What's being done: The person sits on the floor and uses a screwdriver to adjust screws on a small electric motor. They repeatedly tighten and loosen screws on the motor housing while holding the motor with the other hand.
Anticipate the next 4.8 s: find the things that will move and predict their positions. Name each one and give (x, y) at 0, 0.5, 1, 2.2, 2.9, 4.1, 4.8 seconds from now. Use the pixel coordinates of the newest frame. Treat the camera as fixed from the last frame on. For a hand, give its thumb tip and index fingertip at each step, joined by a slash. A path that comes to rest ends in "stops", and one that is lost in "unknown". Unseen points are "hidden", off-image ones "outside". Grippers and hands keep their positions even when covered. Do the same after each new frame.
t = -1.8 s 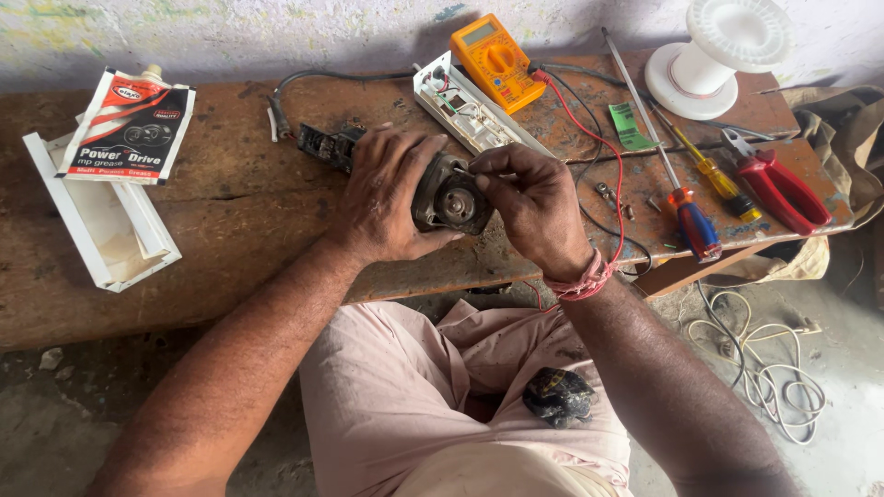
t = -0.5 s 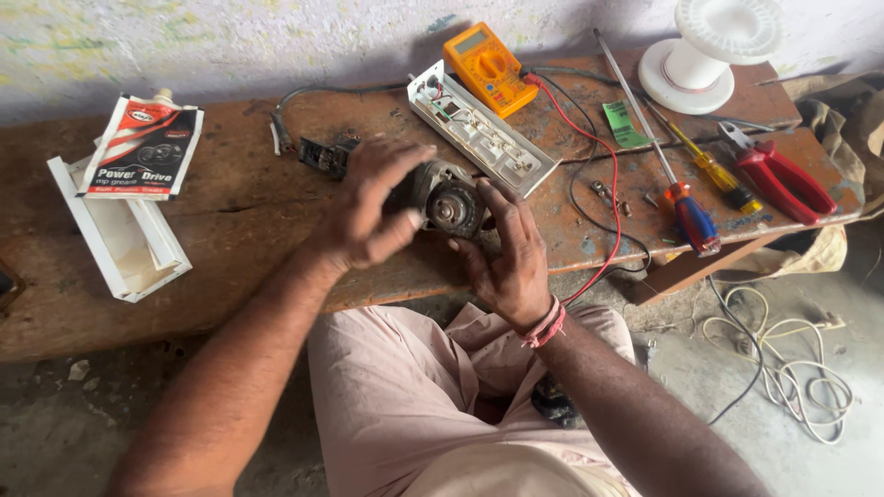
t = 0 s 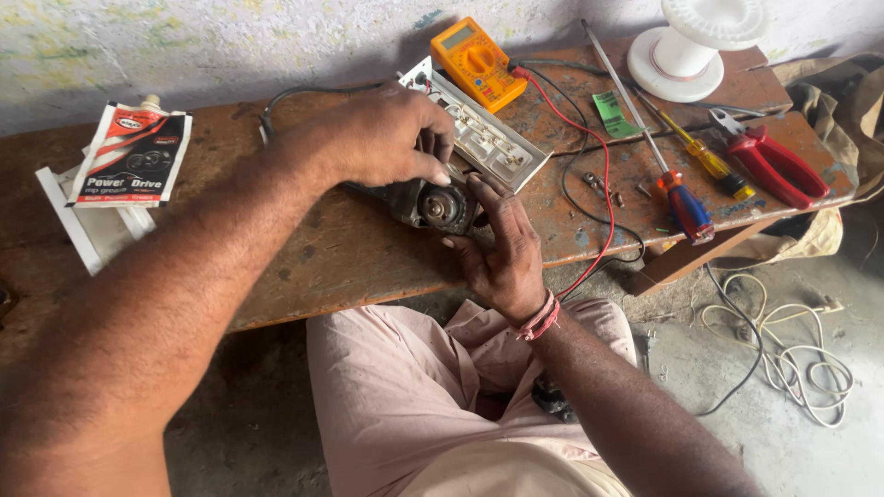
angle grinder motor: (394, 191) (414, 194) (418, 189) (411, 191) (412, 188) (382, 177) (380, 180)
long screwdriver with blue and red handle: (658, 157) (658, 157) (658, 157) (658, 157) (658, 157) (712, 212) (686, 263)
left hand: (444, 180)/(435, 164) (428, 176)/(445, 154) (423, 170)/(445, 159) (435, 171)/(438, 159) (434, 170)/(431, 162) (426, 169)/(426, 147) (415, 178)/(451, 155)
right hand: (448, 239)/(476, 179) (449, 238)/(476, 178) (450, 236)/(479, 173) (446, 236)/(477, 173) (447, 234)/(478, 170) (749, 272)/(752, 247) (783, 319)/(803, 286)

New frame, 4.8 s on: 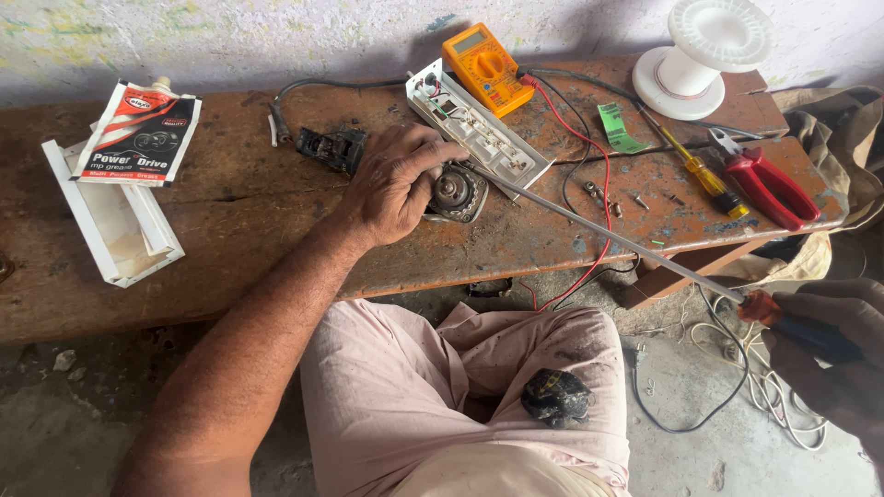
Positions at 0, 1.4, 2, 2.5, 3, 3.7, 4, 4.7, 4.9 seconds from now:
long screwdriver with blue and red handle: (684, 272) (688, 269) (688, 267) (690, 263) stops
left hand: (428, 172)/(465, 151) (432, 174)/(461, 155) (439, 162)/(447, 143) stops
right hand: (774, 331)/(794, 299) (780, 324)/(787, 289) (825, 323)/(812, 286) (851, 313)/(810, 318) (817, 314)/(801, 297) (818, 307)/(823, 274) (825, 312)/(836, 274) (797, 304)/(832, 278) (813, 305)/(827, 272)

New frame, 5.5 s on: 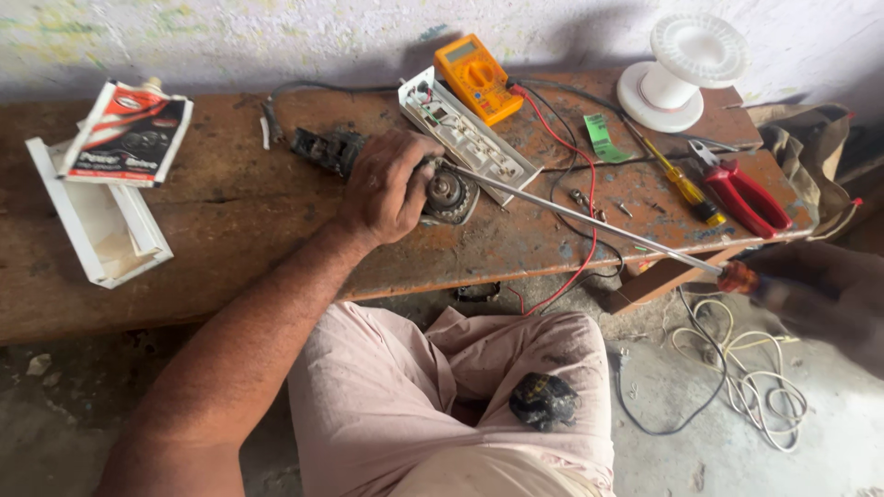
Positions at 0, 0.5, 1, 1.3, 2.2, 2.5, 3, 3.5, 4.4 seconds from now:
long screwdriver with blue and red handle: (670, 253) (666, 251) (675, 249) (679, 239) (661, 161) (656, 170) stops
yellow tester screwdriver: (674, 174) (674, 174) (674, 174) (674, 174) (674, 174) (680, 172) (711, 193) (621, 279) hidden
right hand: (766, 306)/(758, 273) (749, 287)/(749, 274) (747, 291)/(755, 272) (775, 277)/(760, 273) (704, 182)/(703, 182) (706, 183)/(698, 171) (727, 165)/(736, 160) (723, 179)/(726, 186) (467, 339)/(464, 332)

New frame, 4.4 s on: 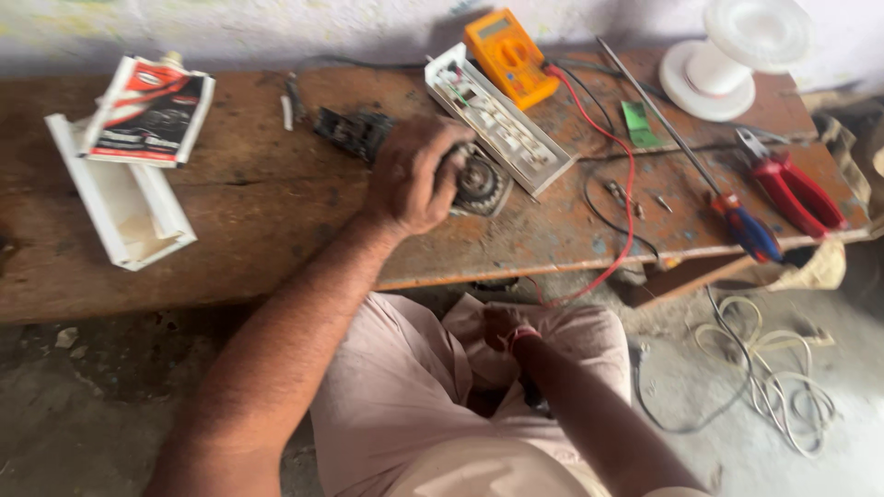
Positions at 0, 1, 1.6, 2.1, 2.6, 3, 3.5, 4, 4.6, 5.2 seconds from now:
yellow tester screwdriver: hidden (579, 186) (592, 202) (595, 200) (590, 205) (584, 186) (576, 201) (591, 190) (594, 184) (588, 194)
left hand: (457, 156)/(464, 136) (459, 158)/(469, 133) (461, 163)/(485, 140) (460, 163)/(484, 146) (462, 158)/(479, 135) (462, 159)/(471, 137) (460, 160)/(468, 142) (459, 155)/(472, 134) stops
right hand: (484, 333)/(481, 326) (609, 201)/(653, 196) (627, 215)/(657, 220) (644, 209)/(662, 209) (619, 227)/(637, 214) (621, 212)/(628, 195) (611, 237)/(619, 212) (602, 207)/(600, 209) (605, 214)/(608, 198) (606, 206)/(603, 224)

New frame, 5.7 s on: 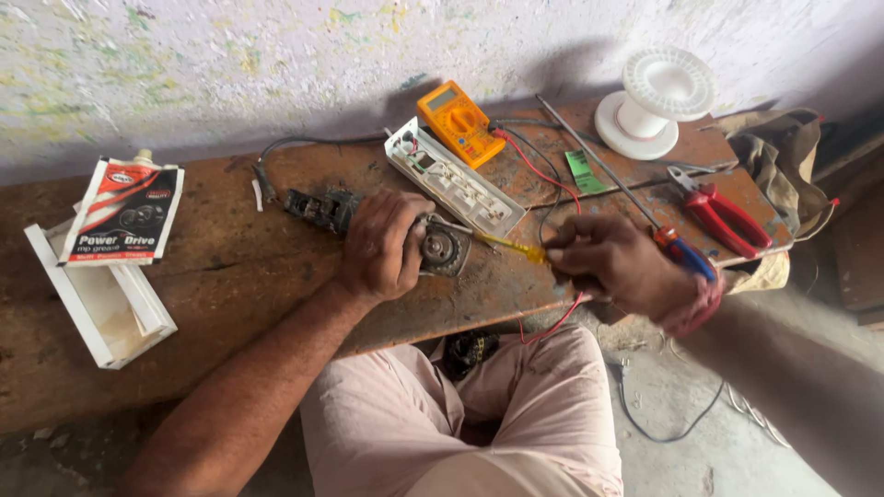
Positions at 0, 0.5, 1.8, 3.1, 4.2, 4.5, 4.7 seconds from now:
angle grinder motor: (381, 229) (377, 228) (377, 225) (379, 227) (378, 224) (371, 217) (390, 214)
yellow tester screwdriver: (526, 251) (522, 245) (525, 248) (524, 247) (515, 246) (512, 237) (663, 194)
left hand: (416, 226)/(426, 204) (415, 223)/(423, 205) (414, 222)/(424, 202) (416, 223)/(428, 203) (414, 220)/(414, 188) (412, 214)/(417, 190) (429, 270)/(419, 198)
right hand: (555, 258)/(551, 263) (552, 253)/(548, 242) (549, 255)/(556, 266) (552, 266)/(542, 254) (539, 261)/(537, 259) (537, 253)/(533, 251) (679, 228)/(678, 212)

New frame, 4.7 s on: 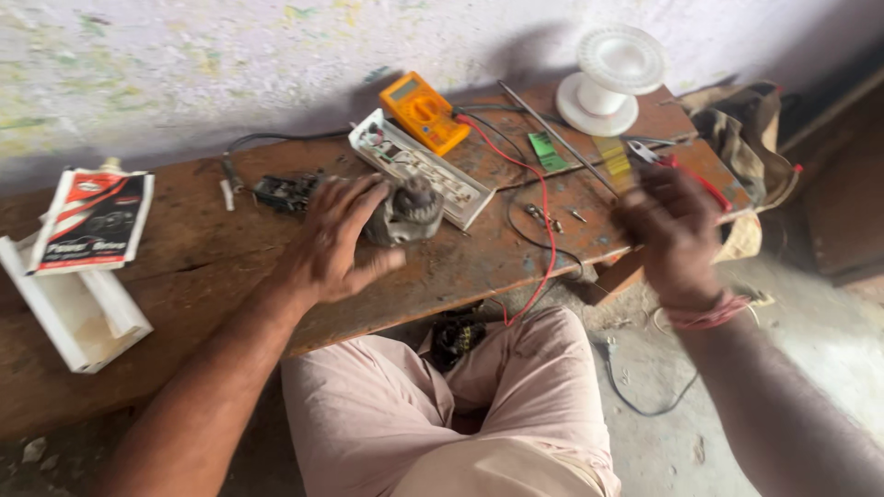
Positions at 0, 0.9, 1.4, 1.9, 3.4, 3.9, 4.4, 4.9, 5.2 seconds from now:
angle grinder motor: (356, 204) (335, 221) (331, 215) (346, 212) stops
long screwdriver with blue and red handle: (597, 174) (605, 169) (596, 161) (615, 170) stops
yellow tester screwdriver: (616, 166) (656, 173) (617, 178) (598, 175) (508, 208) stops
left hand: (397, 256)/(381, 186) (374, 263)/(372, 199) (378, 253)/(376, 179) (366, 216)/(368, 185) (400, 242)/(390, 245) (396, 234)/(385, 237) (395, 246)/(381, 238) (392, 236)/(380, 225) (390, 234)/(378, 223)
right hand: (633, 196)/(632, 182) (657, 221)/(679, 201) (621, 210)/(633, 212) (595, 203)/(600, 198) (490, 248)/(494, 244) stops

